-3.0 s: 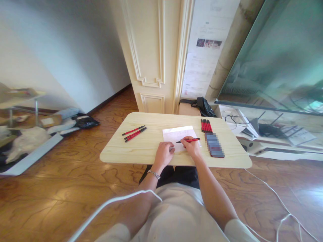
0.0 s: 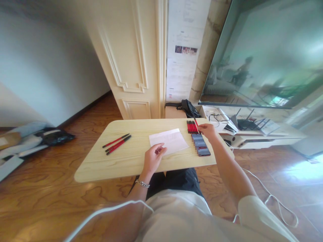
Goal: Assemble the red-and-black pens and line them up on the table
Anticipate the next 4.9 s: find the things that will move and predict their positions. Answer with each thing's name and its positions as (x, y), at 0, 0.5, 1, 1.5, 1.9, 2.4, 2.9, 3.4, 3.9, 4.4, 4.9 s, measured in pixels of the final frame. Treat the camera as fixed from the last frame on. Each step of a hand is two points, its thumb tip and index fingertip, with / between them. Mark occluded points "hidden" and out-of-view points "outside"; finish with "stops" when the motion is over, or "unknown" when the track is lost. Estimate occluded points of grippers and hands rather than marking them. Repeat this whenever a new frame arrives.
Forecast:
red-and-black pen (red barrel): (118, 144) (118, 144) (118, 144) (118, 144) (118, 144) (117, 146) (148, 146) (169, 146) (169, 150) stops
left hand: (166, 150)/(165, 145) (161, 151)/(159, 148) (160, 151)/(159, 148) (143, 149)/(143, 146) (115, 150)/(113, 149) (118, 151)/(118, 151) (146, 152)/(146, 150) (161, 154)/(163, 152) (157, 156)/(159, 154) (153, 151)/(154, 149) (152, 152)/(153, 151)
right hand: (196, 128)/(198, 129) (199, 129)/(201, 131) (198, 130)/(199, 130) (199, 127)/(200, 129) (178, 138)/(178, 139) (175, 143)/(174, 145) (165, 148)/(163, 146) (170, 145)/(169, 147) (168, 148)/(169, 147) (180, 142)/(179, 144) (177, 142)/(177, 144)

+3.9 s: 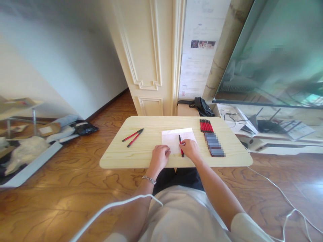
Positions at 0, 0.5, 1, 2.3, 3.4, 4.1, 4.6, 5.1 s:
red-and-black pen (red barrel): (181, 147) (181, 147) (181, 147) (178, 150) (178, 153) (179, 155) stops
left hand: (170, 151)/(171, 150) (166, 146)/(167, 144) (165, 147)/(166, 146) (178, 146)/(180, 147) (180, 146)/(182, 149) stops
right hand: (180, 145)/(181, 144) (193, 139)/(191, 142) (190, 139)/(189, 142) (180, 139)/(178, 141) (181, 135)/(179, 137) stops

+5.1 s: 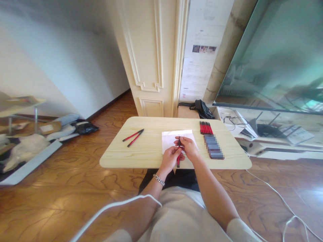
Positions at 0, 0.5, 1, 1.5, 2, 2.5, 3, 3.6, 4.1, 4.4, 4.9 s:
right hand: (181, 137)/(177, 139) (180, 138)/(178, 140) (181, 139)/(178, 140) (180, 139)/(180, 140) (179, 139)/(180, 140) (181, 134)/(180, 136) (175, 138)/(178, 139) (180, 133)/(179, 138) (178, 137)/(178, 139) (181, 134)/(181, 138) (180, 141)/(182, 143)

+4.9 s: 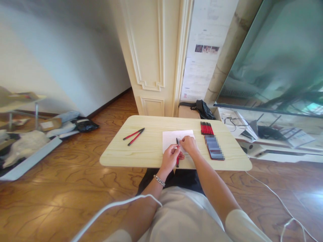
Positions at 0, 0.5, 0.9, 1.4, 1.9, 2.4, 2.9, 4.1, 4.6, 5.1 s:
red-and-black pen (red barrel): (178, 158) (178, 158) (178, 158) (178, 158) (179, 158) (179, 156) (180, 160) (180, 155) (191, 140) (190, 142)
thin pen refill: hidden (177, 143) (185, 133) (182, 140) stops
left hand: (180, 149)/(181, 146) (180, 148)/(181, 146) (181, 148)/(181, 146) (181, 148)/(181, 146) (180, 147)/(179, 144) (181, 147)/(179, 144) (182, 148)/(180, 144) (179, 145)/(177, 143) (171, 146)/(171, 144) (171, 148)/(172, 147)
right hand: (181, 141)/(182, 143) (179, 143)/(178, 144) (185, 130)/(183, 133) (182, 140)/(183, 141) (181, 143)/(180, 147) (182, 148)/(182, 154) (185, 143)/(184, 142) (178, 155)/(179, 153) (192, 141)/(192, 140) (191, 142)/(191, 143)

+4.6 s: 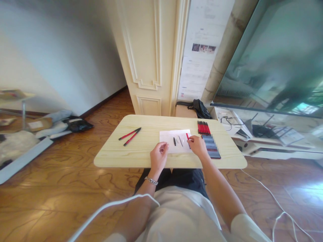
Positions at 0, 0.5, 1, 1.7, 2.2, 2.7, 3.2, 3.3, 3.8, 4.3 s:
red-and-black pen (red barrel): (188, 140) (187, 142) (188, 143) (187, 142) (185, 141) (173, 145) stops
left hand: (168, 146)/(168, 144) (168, 148)/(169, 147) (166, 147)/(166, 145) (174, 152)/(175, 152) (174, 151)/(174, 149) (177, 147)/(176, 145) stops
right hand: (189, 141)/(189, 139) (188, 141)/(188, 143) (193, 146)/(191, 144) (186, 140)/(188, 142) (186, 138)/(185, 139) (178, 143)/(177, 143) (184, 141)/(183, 140) (184, 141)/(183, 141) (183, 140)/(182, 139) (181, 140)/(180, 138)

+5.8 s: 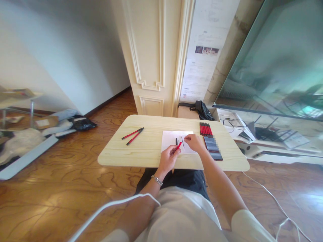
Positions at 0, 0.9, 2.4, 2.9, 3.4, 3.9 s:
thin pen refill: (183, 143) (188, 137) (182, 138) stops
right hand: (185, 140)/(184, 140) (189, 138)/(187, 136) (182, 139)/(181, 141) (182, 138)/(181, 138) (181, 141)/(182, 142) (188, 130)/(186, 130)

